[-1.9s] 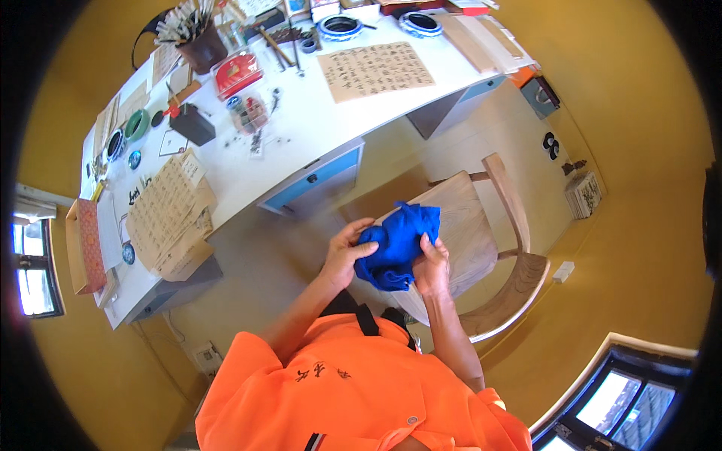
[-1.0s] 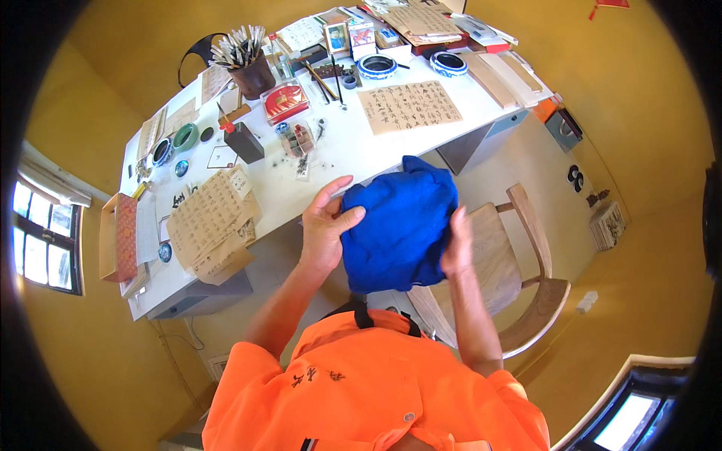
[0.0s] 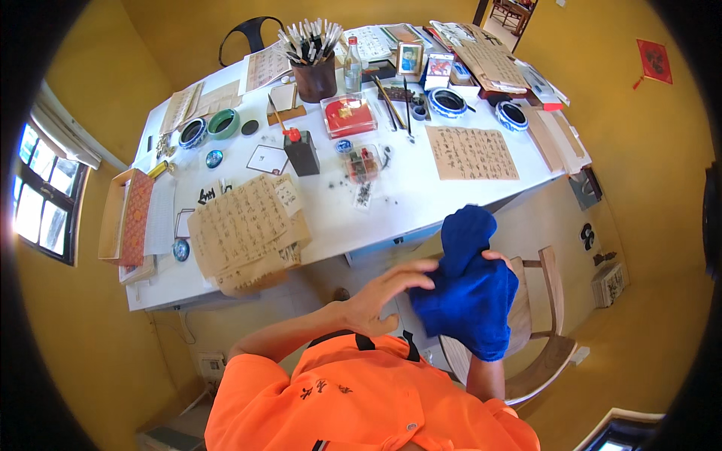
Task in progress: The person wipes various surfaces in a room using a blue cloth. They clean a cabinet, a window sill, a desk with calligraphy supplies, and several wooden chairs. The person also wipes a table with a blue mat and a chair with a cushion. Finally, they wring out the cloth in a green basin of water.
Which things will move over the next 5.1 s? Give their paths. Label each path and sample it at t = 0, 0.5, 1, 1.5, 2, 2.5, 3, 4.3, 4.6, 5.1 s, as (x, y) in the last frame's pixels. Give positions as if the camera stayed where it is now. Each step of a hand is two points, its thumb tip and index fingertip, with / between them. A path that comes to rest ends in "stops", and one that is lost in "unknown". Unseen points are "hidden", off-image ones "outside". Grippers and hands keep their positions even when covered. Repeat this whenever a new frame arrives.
blue cloth: (468, 288) (403, 205) (401, 127) (361, 103) (361, 102) (346, 116) (324, 118) (360, 126) (335, 106) (334, 117)
left hand: (414, 322)/(434, 285) (394, 205)/(387, 181) (382, 158)/(368, 127) (342, 133)/(324, 126) (343, 140)/(325, 132) (344, 141)/(326, 131) (345, 141)/(327, 135) (345, 141)/(324, 135) (343, 144)/(325, 135) (336, 144)/(326, 142)
right hand: (459, 272)/(472, 258) (419, 219)/(446, 187) (396, 128)/(397, 115) (368, 114)/(368, 103) (366, 115)/(366, 106) (357, 122)/(352, 115) (333, 122)/(331, 118) (372, 137)/(368, 123) (344, 117)/(340, 109) (341, 123)/(339, 117)

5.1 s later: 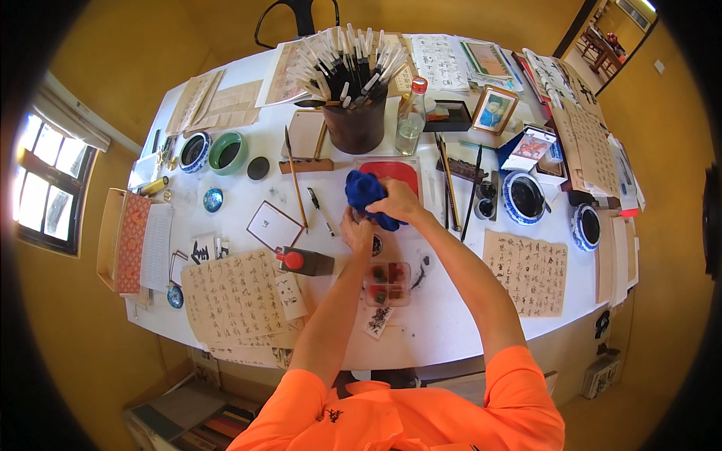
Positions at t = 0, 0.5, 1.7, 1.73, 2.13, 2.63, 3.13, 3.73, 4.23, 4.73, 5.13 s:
blue cloth: (367, 195) (372, 211) (424, 222) (428, 228) (471, 262) (482, 109) (425, 89) (446, 94) (423, 85) (434, 116) (422, 86)
left hand: (366, 213)/(354, 204) (357, 214)/(349, 203) (356, 210)/(348, 202) (356, 210)/(346, 202) (412, 137)/(387, 116) (422, 107)/(412, 100) (415, 118)/(407, 97) (416, 113)/(416, 94) (419, 112)/(412, 99) (414, 113)/(410, 99) (406, 107)/(409, 102)
right hand: (373, 208)/(374, 194) (390, 229)/(382, 213) (420, 232)/(420, 218) (426, 236)/(425, 223) (468, 273)/(467, 254) (472, 130)/(483, 103) (427, 76)/(426, 86) (444, 84)/(444, 87) (430, 74)/(427, 81) (439, 106)/(437, 109) (430, 75)/(422, 83)

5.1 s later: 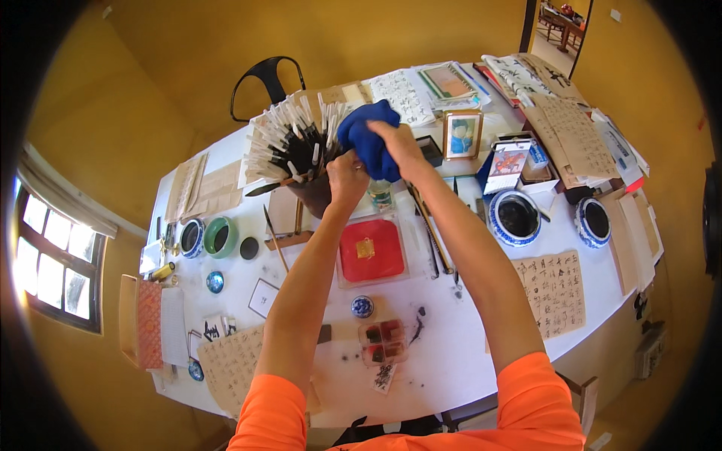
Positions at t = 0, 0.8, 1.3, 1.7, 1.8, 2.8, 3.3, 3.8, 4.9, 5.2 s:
blue cloth: (369, 138) (394, 157) (398, 179) (386, 173) (387, 171) (476, 291) (373, 356) (361, 388) (382, 389) (387, 396)
clear glass bottle with red cap: (376, 183) (375, 176) (372, 176) (364, 173) (364, 170) (375, 176) stops
thin black calligraphy brush: (430, 245) (430, 245) (430, 245) (430, 245) (430, 245) (430, 245) (430, 245) (407, 237) (430, 237) (430, 237)
left hand: (361, 163)/(363, 157) (381, 150)/(367, 144) (371, 149)/(366, 140) (366, 148)/(356, 139) (359, 150)/(353, 139) (386, 180)/(374, 171) (355, 353)/(368, 323) (346, 390)/(354, 364) (375, 389)/(380, 365) (381, 397)/(385, 371)
right hand: (372, 124)/(370, 134) (394, 150)/(395, 151) (395, 174)/(403, 176) (384, 165)/(388, 165) (382, 168)/(388, 168) (482, 293)/(485, 275) (443, 285)/(448, 275) (419, 270)/(421, 271) (448, 262)/(456, 263) (456, 263)/(461, 263)

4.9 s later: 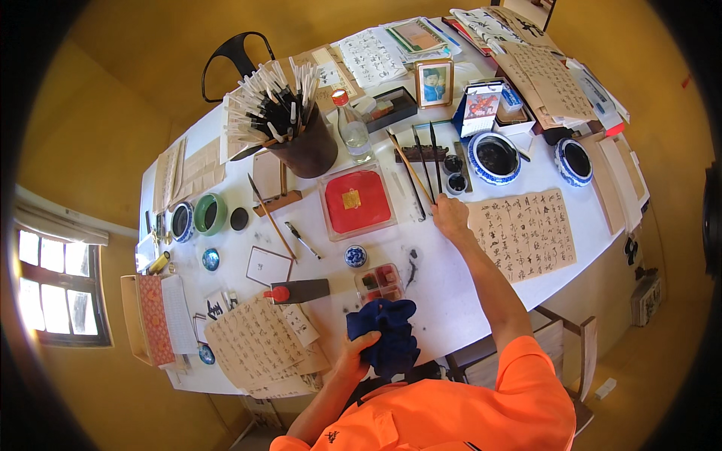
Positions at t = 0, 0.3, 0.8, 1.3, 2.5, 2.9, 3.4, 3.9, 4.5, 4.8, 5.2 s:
blue cloth: (385, 334) (391, 340) (425, 387) (423, 421) outside outside outside (546, 434) (556, 412) (572, 392) (618, 350)
light wooden armchair with curved back: (539, 356) (539, 356) (539, 356) (539, 356) (539, 356) (539, 356) (516, 374) (518, 374) (515, 373) (512, 382) (508, 375)
left hand: (378, 334)/(380, 310) (385, 341)/(386, 316) (416, 392)/(434, 365) (413, 439)/(442, 425) outside outside outside/(535, 433) (533, 446)/(535, 434) (545, 439)/(543, 426) (558, 428)/(548, 424) (601, 373)/(596, 371)
right hand: (433, 206)/(440, 206) (440, 205)/(445, 204) (439, 325)/(437, 327) (435, 398)/(431, 392) outside outside outside (556, 432)/(552, 423) (554, 416)/(559, 409) (577, 388)/(572, 384) (622, 347)/(617, 341)

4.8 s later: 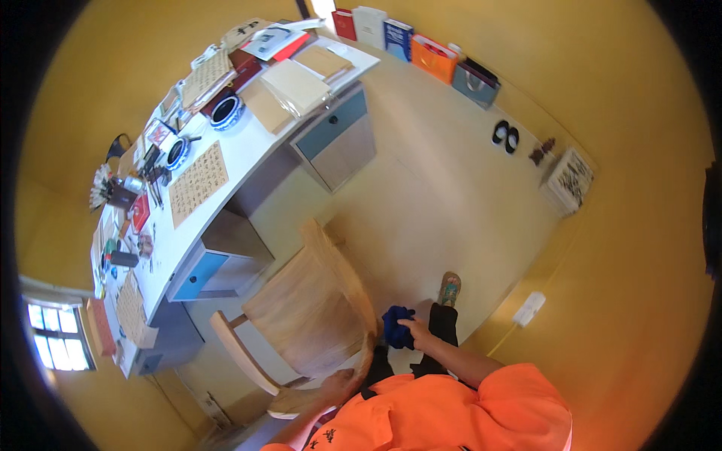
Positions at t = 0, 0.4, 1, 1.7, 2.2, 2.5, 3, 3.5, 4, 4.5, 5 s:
blue cloth: (397, 327) (451, 252) (478, 134) (426, 35) (366, 4) (341, 0) outside outside outside outside outside
light wooden armchair with curved back: (302, 321) (281, 312) (281, 312) (281, 312) hidden hidden hidden hidden hidden hidden hidden
left hand: (358, 377)/(350, 371) (386, 290)/(387, 289) (431, 150)/(431, 155) (405, 35)/(407, 39) outside/(362, 4) outside/(336, 5) outside outside outside outside outside
right hand: (397, 320)/(399, 317) (453, 246)/(450, 241) (479, 128)/(476, 129) (425, 30)/(423, 33) (370, 3)/(366, 5) outside outside outside outside outside outside

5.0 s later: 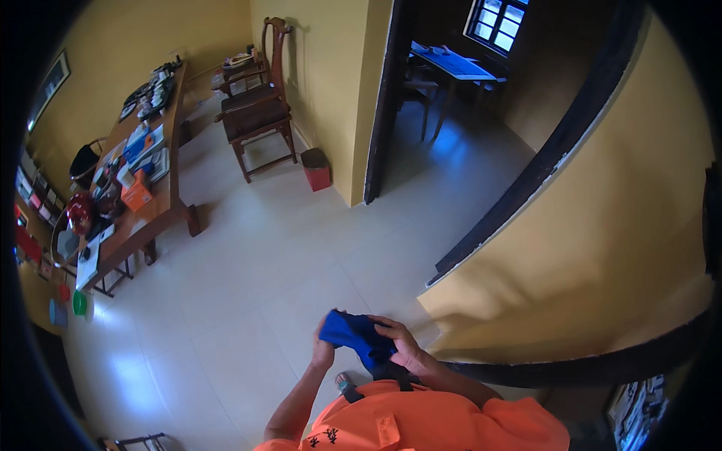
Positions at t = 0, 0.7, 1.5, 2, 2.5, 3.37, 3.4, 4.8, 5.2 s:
blue cloth: (359, 338) (425, 211) (456, 133) (449, 117) (413, 81) (422, 86) (417, 87) (395, 86) (381, 99)
dark contoured cushion: hidden hidden (382, 72) (382, 72) (382, 72) (382, 72) (382, 72) (386, 63) (366, 53)
left hand: (334, 323)/(337, 310) (422, 186)/(429, 189) (442, 130)/(440, 134) (432, 115)/(433, 118) (406, 99)/(407, 102) (374, 72)/(365, 74) (372, 73)/(364, 75) (388, 61)/(381, 63) (380, 50)/(372, 51)
right hand: (374, 329)/(364, 320) (446, 188)/(433, 189) (459, 132)/(455, 132) (454, 117)/(449, 114) (420, 86)/(413, 78) (428, 88)/(422, 83) (425, 89)/(419, 84) (400, 89)/(396, 85) (385, 100)/(381, 99)

